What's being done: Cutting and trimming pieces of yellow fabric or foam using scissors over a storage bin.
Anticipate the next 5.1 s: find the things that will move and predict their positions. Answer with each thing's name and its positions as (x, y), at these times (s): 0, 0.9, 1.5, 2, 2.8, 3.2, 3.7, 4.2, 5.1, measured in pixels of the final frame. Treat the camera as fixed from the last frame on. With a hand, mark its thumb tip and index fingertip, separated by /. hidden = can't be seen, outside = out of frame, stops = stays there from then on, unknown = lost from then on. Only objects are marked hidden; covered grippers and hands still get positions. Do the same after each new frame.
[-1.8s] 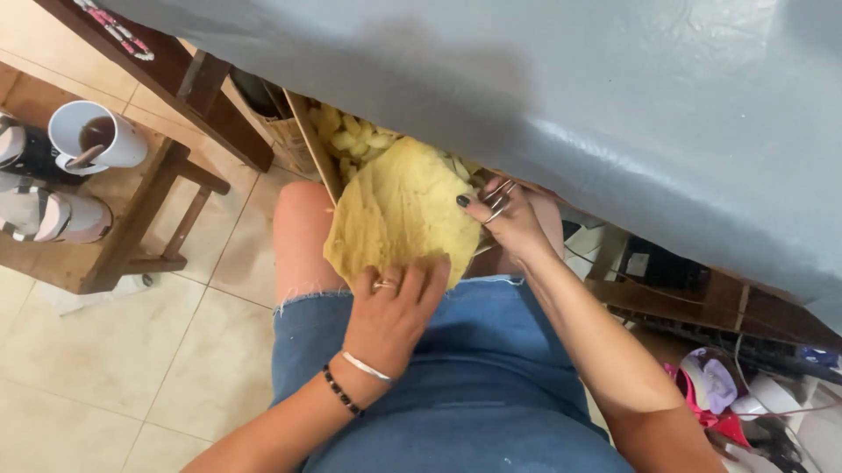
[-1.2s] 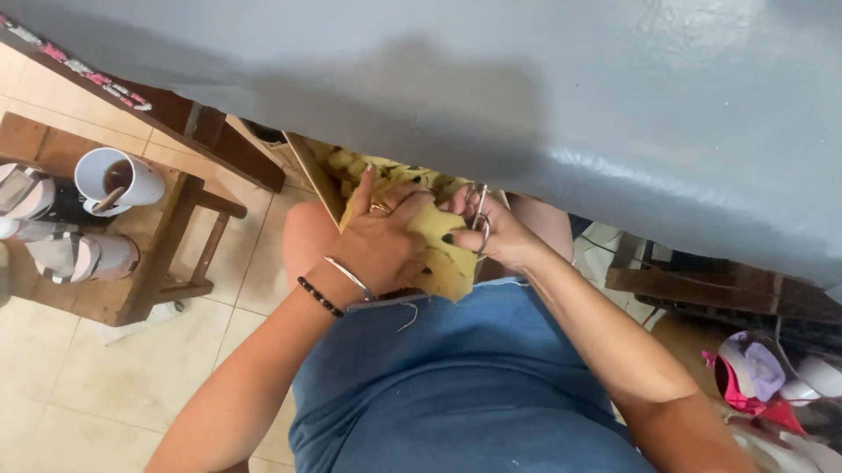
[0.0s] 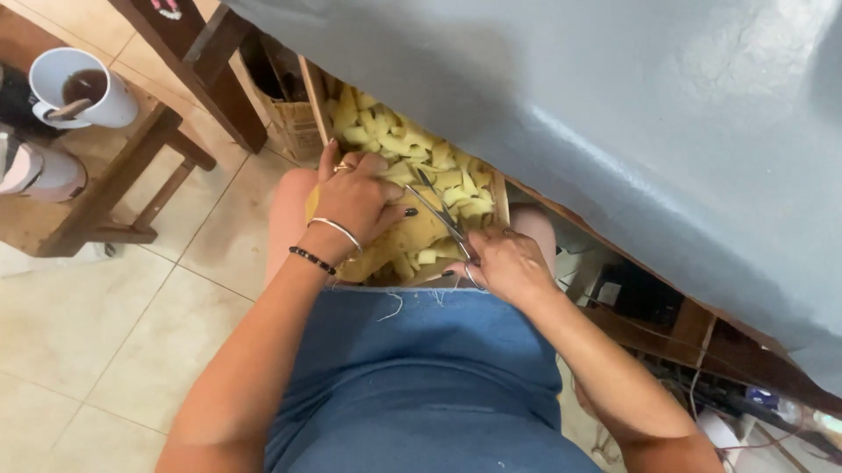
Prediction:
metal scissors: (451, 226) (458, 222) (459, 232) (462, 230) (465, 225) (469, 227) (452, 232) (465, 228) (487, 231)
left hand: (404, 212)/(396, 199) (405, 221)/(400, 199) (408, 221)/(401, 199) (408, 227)/(399, 203) (385, 220)/(386, 208) (388, 223)/(390, 214) stops
right hand: (451, 268)/(479, 253) (453, 268)/(479, 229) (464, 267)/(491, 262) (474, 271)/(486, 234) (478, 263)/(497, 260) (486, 267)/(489, 224) (464, 264)/(491, 251) (482, 270)/(490, 226) (493, 272)/(514, 247)

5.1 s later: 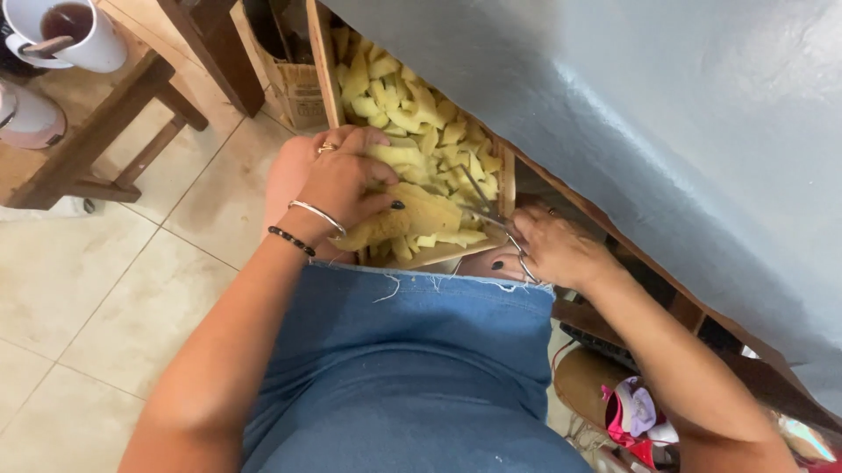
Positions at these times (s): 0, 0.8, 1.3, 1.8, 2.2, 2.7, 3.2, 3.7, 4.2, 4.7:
metal scissors: (492, 219) (469, 223) (482, 229) (471, 228) (494, 223) (464, 218) (482, 222) (464, 230) (452, 216) (459, 228)
left hand: (388, 205)/(395, 186) (384, 199)/(387, 180) stops
right hand: (494, 261)/(518, 238) (479, 257)/(502, 259) (493, 266)/(500, 223) (475, 258)/(496, 249) (496, 267)/(513, 231) (463, 245)/(495, 229) (502, 261)/(507, 221) (464, 257)/(492, 249) (455, 256)/(483, 221) (464, 261)/(491, 259)

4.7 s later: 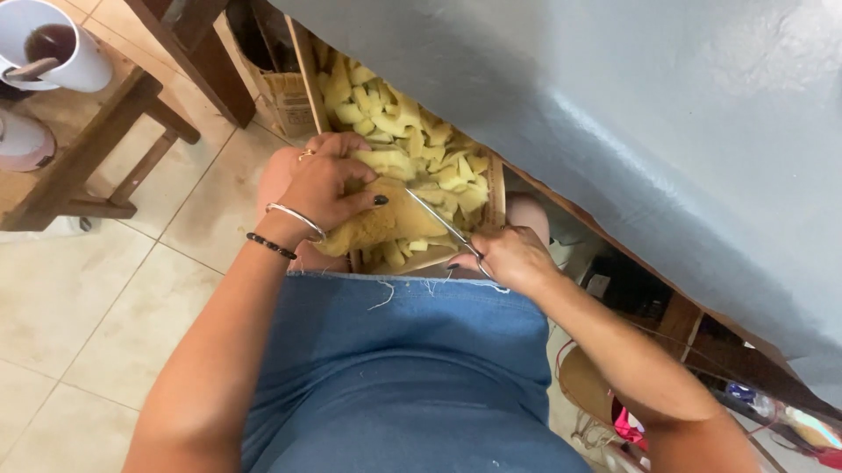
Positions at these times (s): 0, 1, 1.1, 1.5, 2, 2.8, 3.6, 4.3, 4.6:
metal scissors: (451, 230) (440, 217) (441, 219) (454, 223) (460, 221) (453, 240) (444, 235) (464, 258) (472, 237)
yellow foam sheet: (382, 210) (385, 208) (385, 210) (368, 191) (377, 197) (386, 210) (385, 208) (394, 230) (407, 233)
left hand: (375, 201)/(373, 182) (387, 210)/(380, 198) (392, 216)/(381, 198) (401, 241)/(373, 165) (392, 224)/(390, 197) (403, 227)/(407, 201) (398, 236)/(391, 217) (387, 239)/(386, 221) (418, 220)/(414, 198)
right hand: (458, 263)/(485, 260) (447, 254)/(475, 221) (449, 254)/(480, 230) (454, 257)/(484, 252) (460, 257)/(476, 263) (453, 273)/(481, 264) (448, 274)/(472, 234) (458, 285)/(482, 284) (467, 271)/(484, 276)

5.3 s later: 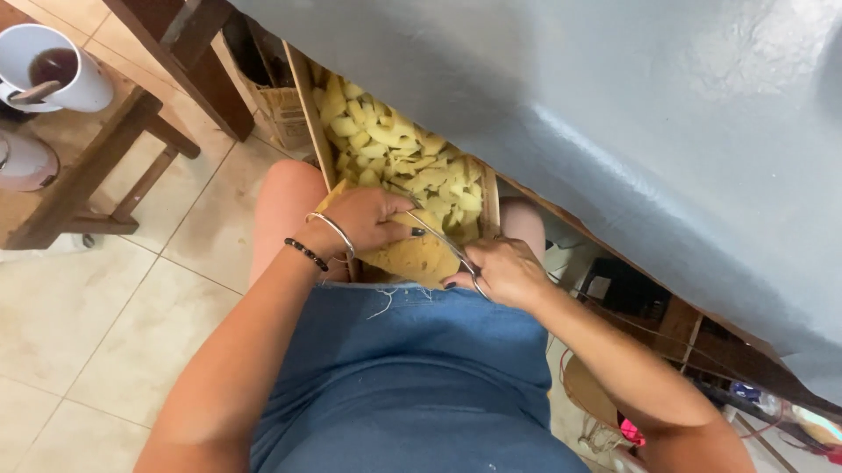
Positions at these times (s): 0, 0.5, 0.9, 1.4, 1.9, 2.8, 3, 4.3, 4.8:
metal scissors: (454, 248) (475, 265) (464, 241) (459, 240) (467, 248) (474, 242) (498, 242) (479, 237) (468, 238)
yellow foam sheet: (399, 247) (411, 245) (410, 250) (408, 247) (410, 249) (416, 239) (422, 245) (411, 260) (411, 275)
left hand: (407, 232)/(411, 224) (402, 237)/(392, 219) (412, 235)/(403, 226) (407, 229)/(403, 218) (416, 238)/(403, 223) (404, 226)/(399, 204) (413, 227)/(406, 209) (420, 221)/(422, 188) (421, 228)/(429, 205)
right hand: (446, 282)/(473, 271) (446, 281)/(468, 284) (468, 287)/(486, 247) (465, 272)/(492, 265) (472, 294)/(486, 253) (471, 272)/(495, 275) (494, 276)/(510, 275) (476, 271)/(503, 274) (470, 284)/(488, 243)

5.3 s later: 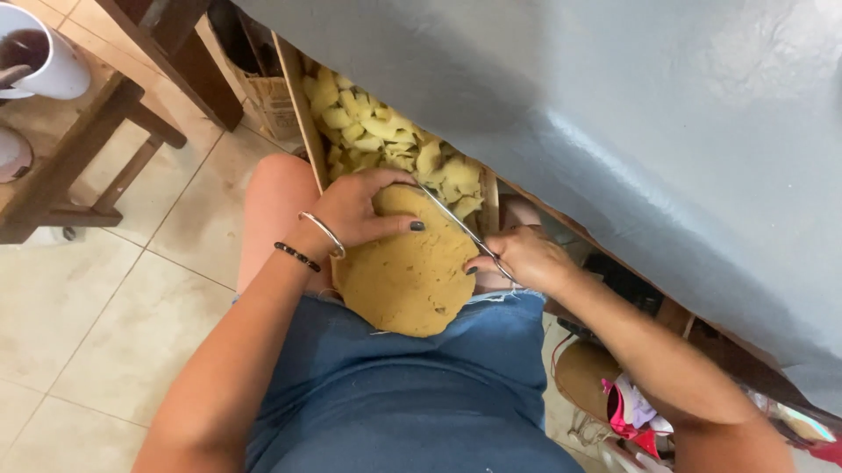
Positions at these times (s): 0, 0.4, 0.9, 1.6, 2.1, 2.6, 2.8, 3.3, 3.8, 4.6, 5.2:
metal scissors: (468, 233) (476, 238) (460, 235) (453, 230) (476, 210) (541, 252) (525, 268) (482, 267) (466, 300) (425, 298) (433, 225)
yellow foam sheet: (405, 263) (408, 270) (407, 267) (410, 272) (414, 253) (380, 224) (418, 227) (403, 232) (407, 275) (379, 264) (394, 248)
left hand: (420, 228)/(414, 183) (410, 224)/(415, 202) (413, 211)/(412, 196) (402, 220)/(404, 202) (405, 200)/(401, 185) (382, 316)/(392, 319) (445, 307)/(447, 304) (429, 179)/(407, 162) (369, 297)/(386, 263) (392, 260)/(386, 245) (429, 308)/(439, 264)
right hand: (469, 263)/(498, 263) (478, 287)/(494, 253) (457, 267)/(491, 262) (448, 264)/(476, 239) (468, 240)/(495, 237) (516, 265)/(517, 256) (498, 293)/(501, 283) (460, 291)/(462, 277) (448, 339)/(451, 320) (426, 314)/(437, 273) (427, 275)/(437, 263)

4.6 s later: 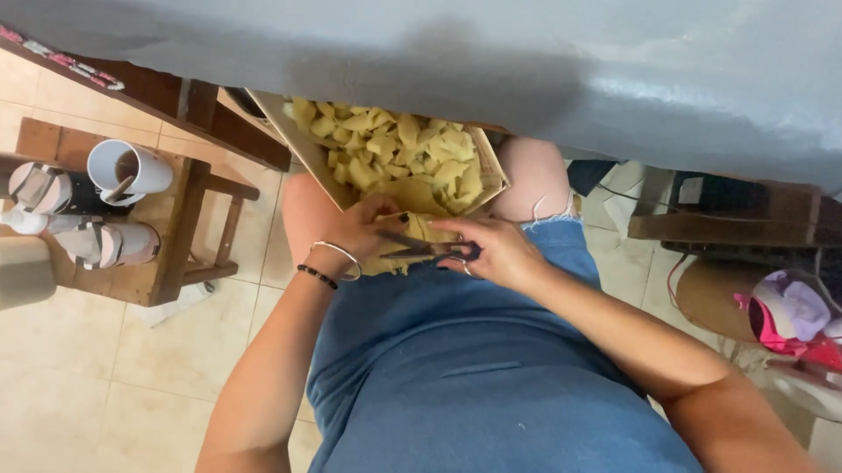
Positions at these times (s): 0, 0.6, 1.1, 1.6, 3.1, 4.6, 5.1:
metal scissors: (432, 248) (429, 183) (508, 195) (472, 195) (462, 174) (435, 184) (433, 181)
yellow foam sheet: (397, 234) (385, 212) (395, 192) (394, 224) (360, 218) (371, 218) (389, 227)
left hand: (406, 226)/(400, 215) (441, 257)/(426, 213) (411, 181)/(418, 176) (400, 210)/(393, 174) (366, 212)/(362, 189) (379, 208)/(369, 185) (391, 202)/(382, 168)
right hand: (438, 263)/(433, 223) (439, 230)/(447, 216) (492, 232)/(499, 209) (477, 235)/(492, 194) (484, 219)/(491, 189) (440, 219)/(456, 219) (431, 225)/(454, 192)

